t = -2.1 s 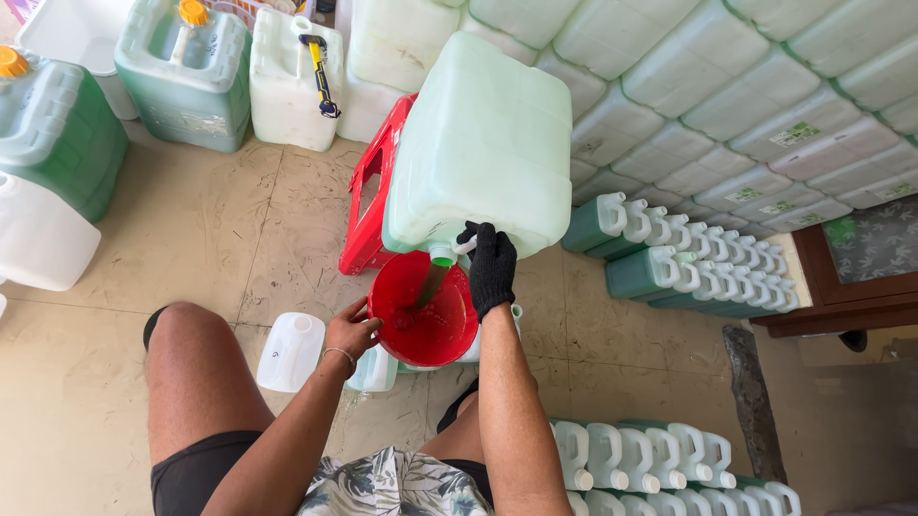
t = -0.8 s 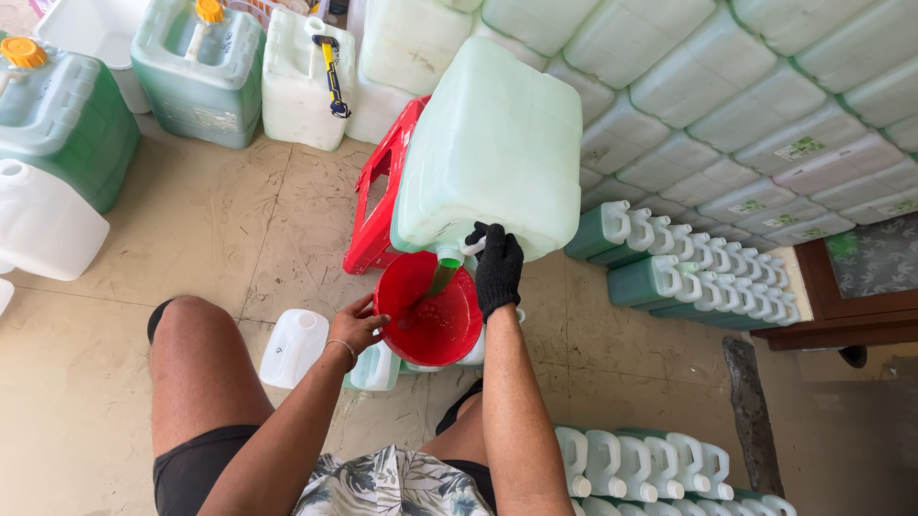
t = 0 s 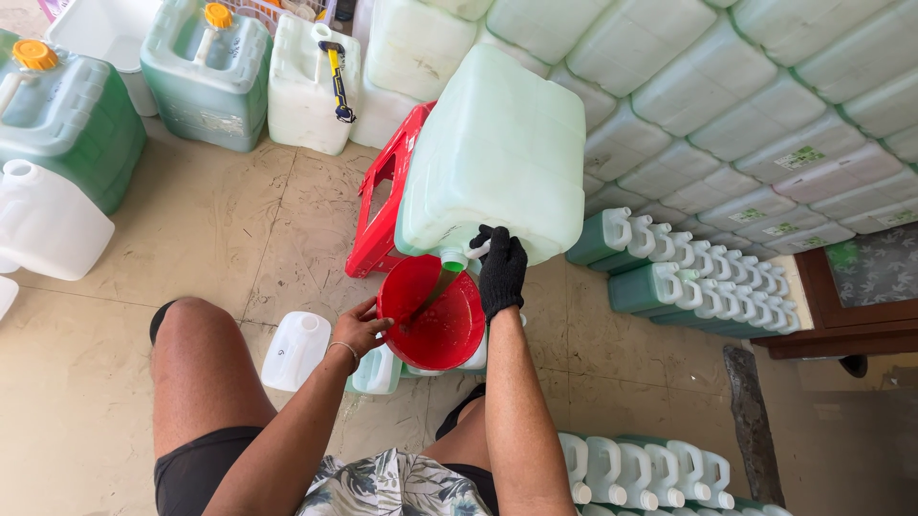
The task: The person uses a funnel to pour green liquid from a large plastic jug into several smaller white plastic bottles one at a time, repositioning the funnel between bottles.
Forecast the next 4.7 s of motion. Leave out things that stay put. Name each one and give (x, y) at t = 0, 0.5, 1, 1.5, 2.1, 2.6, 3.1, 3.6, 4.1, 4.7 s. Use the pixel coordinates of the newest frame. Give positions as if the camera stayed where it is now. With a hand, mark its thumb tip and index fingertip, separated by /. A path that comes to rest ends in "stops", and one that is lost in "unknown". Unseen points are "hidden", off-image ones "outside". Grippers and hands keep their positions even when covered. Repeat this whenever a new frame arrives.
large translucent plastic jug: (493, 153) (494, 152) (495, 154) (497, 150) (522, 116) (513, 81) (514, 108) stops
red plastic funnel: (432, 312) (433, 313) (434, 312) (435, 314) (431, 318) (431, 324) (431, 324) (430, 320) (438, 326) (397, 299)
small white plastic bottle: (296, 351) (296, 351) (296, 351) (296, 351) (296, 351) (296, 351) (296, 351) (307, 341) (325, 340) (337, 330)
left hand: (391, 321)/(380, 296) (392, 321)/(378, 296) (393, 320)/(380, 295) (394, 323)/(381, 297) (389, 325)/(379, 298) (391, 320)/(379, 298) (340, 316)/(329, 302) (318, 362)/(304, 339) (338, 359)/(326, 335) (333, 279)/(329, 268)
right hand: (501, 228)/(479, 230) (503, 228)/(481, 231) (504, 227)/(483, 229) (510, 213)/(490, 218) (562, 71)/(552, 86) (544, 53)/(546, 44) (578, 130)/(581, 130) (478, 310)/(481, 299) (485, 327)/(484, 314) (449, 297)/(447, 287)

